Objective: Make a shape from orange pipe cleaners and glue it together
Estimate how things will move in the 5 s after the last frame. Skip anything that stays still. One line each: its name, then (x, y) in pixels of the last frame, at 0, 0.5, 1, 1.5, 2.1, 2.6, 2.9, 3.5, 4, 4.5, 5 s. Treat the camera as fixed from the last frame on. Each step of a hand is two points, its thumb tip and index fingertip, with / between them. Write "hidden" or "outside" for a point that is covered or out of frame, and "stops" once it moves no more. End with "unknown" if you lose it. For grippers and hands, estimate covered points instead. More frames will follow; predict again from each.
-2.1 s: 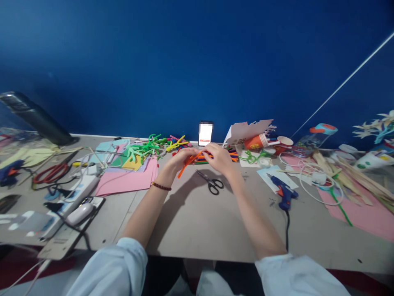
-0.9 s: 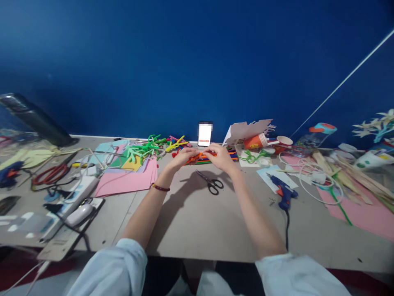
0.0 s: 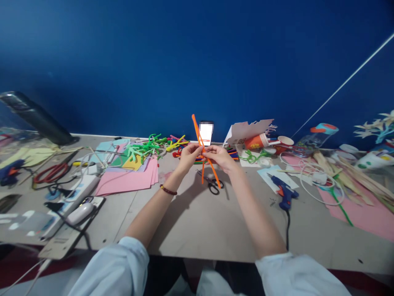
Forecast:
left hand: (204, 147)/(203, 149) (206, 148)/(203, 150) (203, 148)/(203, 149) (204, 148)/(202, 148) (207, 149)/(205, 151) (205, 148)/(204, 151) (205, 148)/(203, 151) (206, 152)/(201, 156) (207, 153)/(204, 157) (207, 155)/(206, 157) (205, 152)/(206, 155)
right hand: (202, 153)/(205, 151) (202, 154)/(203, 151) (201, 152)/(203, 150) (203, 149)/(206, 150) (204, 147)/(208, 150) (204, 145)/(206, 150) (203, 147)/(207, 151) (206, 151)/(208, 153) stops

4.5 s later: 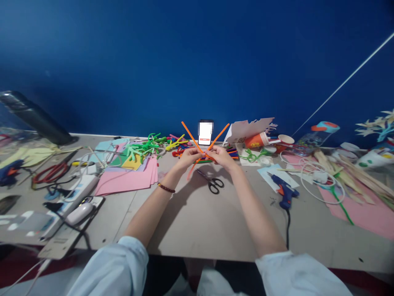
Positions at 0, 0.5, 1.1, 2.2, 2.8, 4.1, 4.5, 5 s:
left hand: (207, 154)/(205, 156) (204, 151)/(206, 154) (209, 152)/(207, 155) (205, 149)/(204, 148) (205, 148)/(204, 148) (199, 146)/(201, 146) (202, 147)/(204, 147) (203, 146)/(202, 147)

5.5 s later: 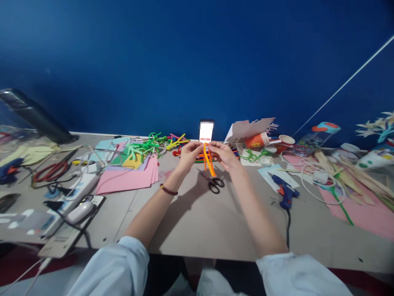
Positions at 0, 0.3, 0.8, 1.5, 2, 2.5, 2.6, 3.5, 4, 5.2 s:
right hand: (208, 147)/(208, 147) (206, 147)/(207, 146) (207, 146)/(208, 149) (206, 147)/(203, 140) (204, 147)/(202, 141) (206, 147)/(203, 146) (207, 147)/(203, 145) (209, 143)/(204, 140) (207, 145)/(202, 145) (204, 145)/(202, 144)

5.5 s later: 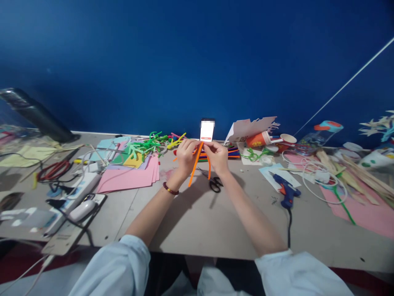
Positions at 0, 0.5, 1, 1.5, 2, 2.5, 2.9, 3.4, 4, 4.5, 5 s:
orange pipe cleaners: (202, 145) (205, 142) (207, 144) (207, 147) (208, 146) (209, 145) (209, 145) stops
left hand: (201, 145)/(202, 145) (202, 141)/(205, 140) (207, 143)/(206, 143) (207, 144)/(205, 146) (208, 144)/(206, 144) (209, 146)/(206, 145) (210, 145)/(209, 145) (210, 143)/(209, 146) (211, 146)/(209, 145) (214, 150)/(213, 148) (217, 151)/(213, 156)
right hand: (204, 145)/(202, 144) (209, 142)/(207, 138) (211, 142)/(207, 143) (209, 144)/(206, 148) (211, 142)/(208, 143) stops

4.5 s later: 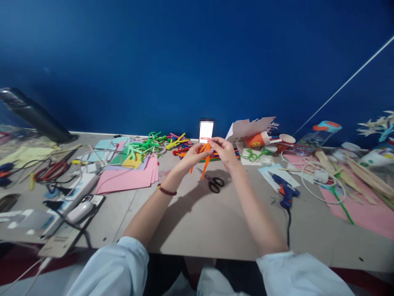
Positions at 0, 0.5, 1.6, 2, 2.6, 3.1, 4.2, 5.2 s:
left hand: (213, 151)/(212, 148) (216, 152)/(212, 157) (211, 147)/(211, 150) (210, 145)/(210, 146) (210, 146)/(211, 144) (212, 150)/(210, 144) (208, 143)/(207, 149) (211, 146)/(211, 147)

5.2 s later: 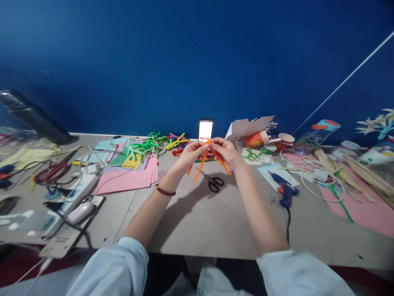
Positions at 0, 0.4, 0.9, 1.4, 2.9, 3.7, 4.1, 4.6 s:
left hand: (210, 146)/(210, 147) (210, 146)/(206, 151) (210, 146)/(209, 149) (210, 151)/(207, 156) (206, 146)/(207, 148) (209, 150)/(208, 150) (207, 146)/(207, 147) (207, 145)/(206, 145)
right hand: (210, 144)/(209, 143) (211, 144)/(211, 145) (210, 146)/(211, 146) (209, 150)/(209, 151) (209, 147)/(205, 143) (210, 149)/(213, 151) (210, 146)/(211, 148) (209, 146)/(210, 147)

